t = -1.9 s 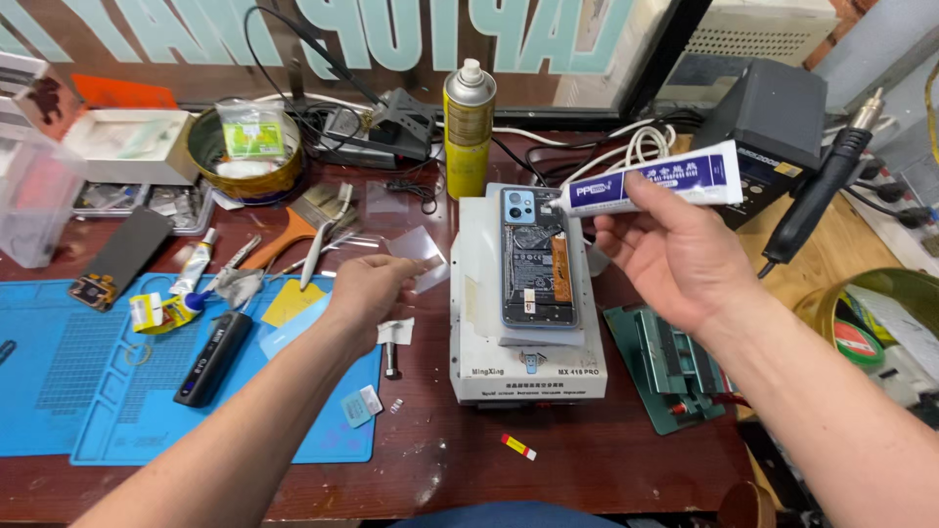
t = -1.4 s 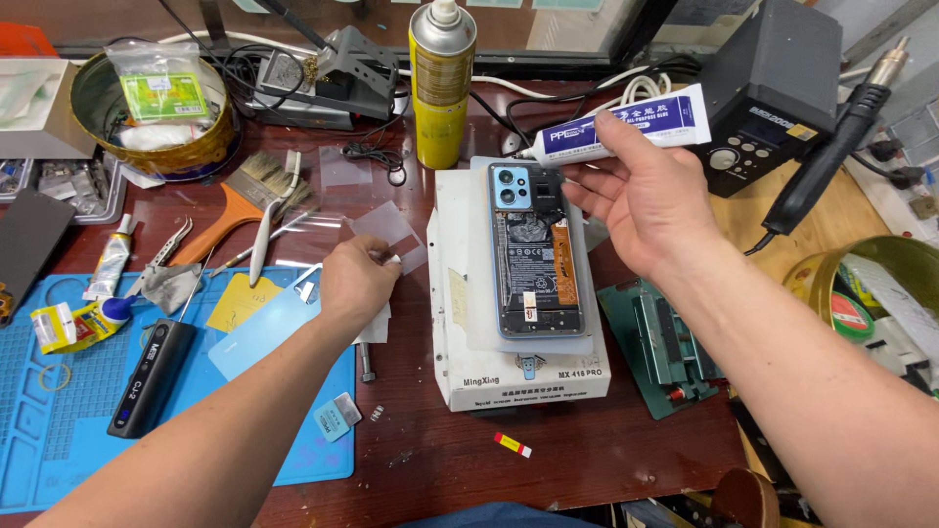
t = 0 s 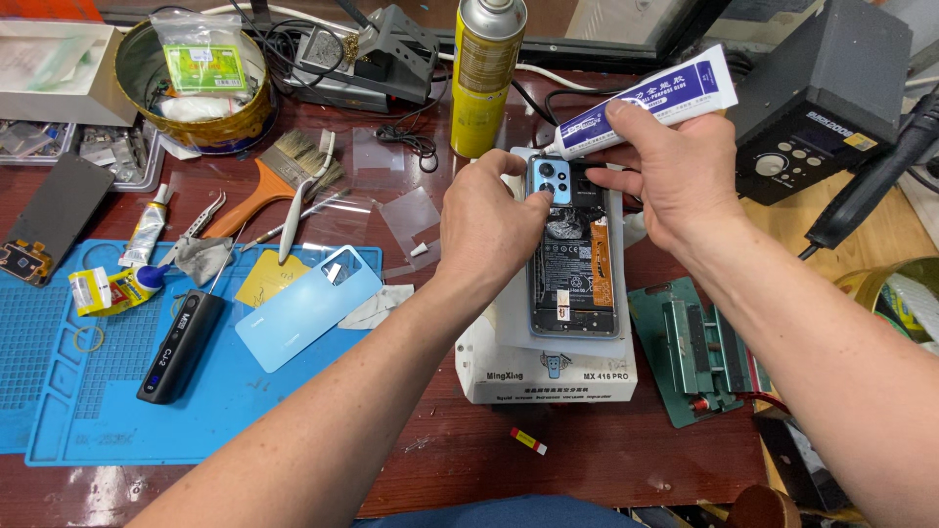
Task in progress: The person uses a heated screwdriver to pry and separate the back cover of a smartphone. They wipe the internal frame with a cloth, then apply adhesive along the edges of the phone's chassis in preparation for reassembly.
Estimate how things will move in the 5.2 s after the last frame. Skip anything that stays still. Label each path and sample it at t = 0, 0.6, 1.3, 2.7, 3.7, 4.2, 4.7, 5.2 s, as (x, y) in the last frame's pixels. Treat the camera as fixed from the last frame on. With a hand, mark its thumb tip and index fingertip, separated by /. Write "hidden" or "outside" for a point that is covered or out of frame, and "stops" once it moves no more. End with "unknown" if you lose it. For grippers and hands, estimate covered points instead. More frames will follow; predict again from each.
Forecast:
blue and white glue tube: (644, 107) (650, 110) (661, 113) (701, 124) (722, 133) (731, 143) (729, 161) (735, 177)
right hand: (615, 108)/(612, 107) (622, 111)/(618, 108) (637, 116)/(632, 113) (678, 124)/(671, 120) (698, 132)/(692, 130) (702, 145)/(698, 139) (701, 162)/(695, 157) (708, 177)/(698, 174)

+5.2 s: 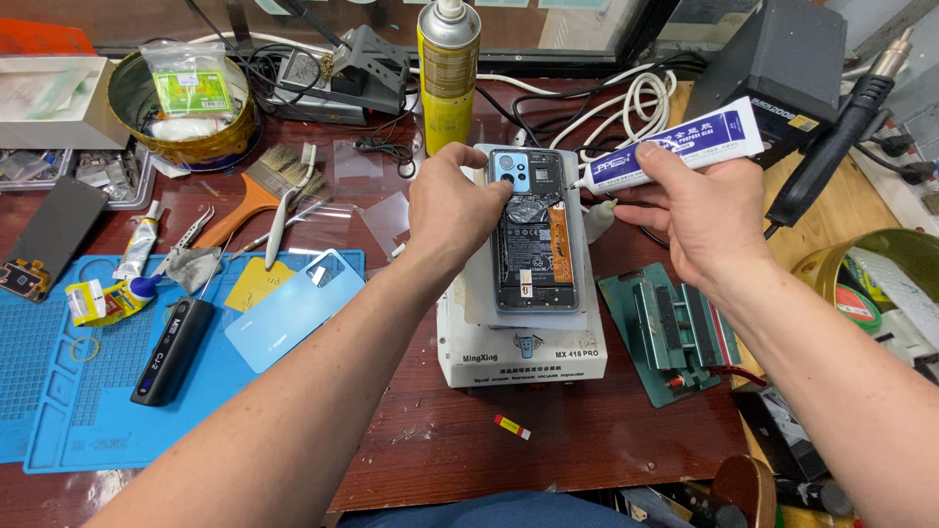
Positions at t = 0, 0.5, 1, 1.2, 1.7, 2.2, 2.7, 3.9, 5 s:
blue and white glue tube: (671, 148) (674, 156) (676, 167) (677, 175) (684, 191) (684, 207) (693, 234) (696, 269) (574, 109)
left hand: (507, 187)/(477, 162) (504, 186)/(478, 161) (504, 187)/(476, 163) (504, 188)/(476, 162) (504, 186)/(476, 162) (504, 186)/(474, 162) (506, 188)/(477, 163) (505, 186)/(476, 160) (516, 352)/(475, 224)
right hand: (646, 150)/(639, 149) (647, 158)/(641, 157) (647, 171)/(641, 171) (648, 179)/(642, 177) (652, 199)/(652, 192) (653, 216)/(652, 208) (659, 240)/(657, 230) (662, 277)/(657, 271) (541, 120)/(540, 123)

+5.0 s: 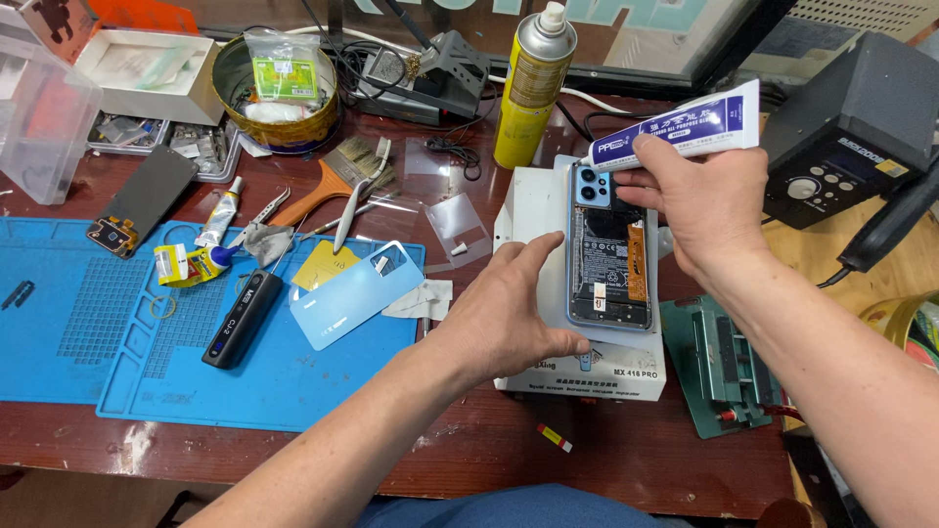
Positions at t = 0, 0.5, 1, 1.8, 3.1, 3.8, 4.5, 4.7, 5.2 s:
blue and white glue tube: (675, 131) (677, 140) (676, 153) (675, 170) (677, 198) (680, 216) (683, 228) (681, 234) (681, 248)
left hand: (586, 361)/(556, 231) (591, 356)/(559, 233) (586, 349)/(557, 236) (588, 339)/(558, 234) stops
right hand: (640, 138)/(636, 140) (639, 150)/(635, 152) (640, 162)/(636, 161) (641, 180)/(636, 175) (644, 210)/(636, 205) (646, 226)/(641, 219) (647, 240)/(642, 230) (646, 246)/(640, 235) (646, 261)/(639, 251)

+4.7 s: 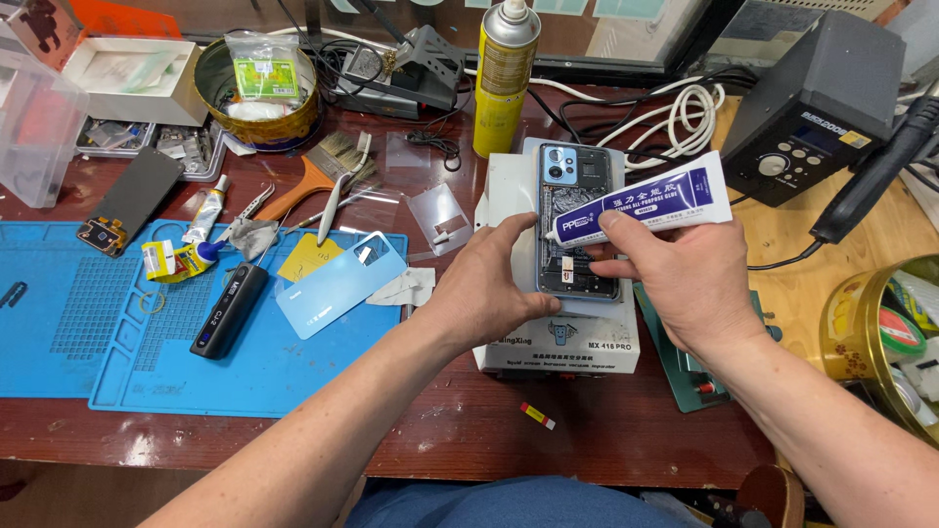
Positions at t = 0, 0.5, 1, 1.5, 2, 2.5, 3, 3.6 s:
blue and white glue tube: (641, 205) (641, 219) (645, 236) (648, 249) (661, 250) (682, 253) (706, 256) (722, 254)
right hand: (608, 218)/(604, 210) (608, 233)/(603, 224) (611, 249)/(603, 243) (617, 264)/(610, 258) (634, 263)/(622, 255) (655, 263)/(644, 260) (682, 265)/(667, 260) (694, 265)/(685, 257)

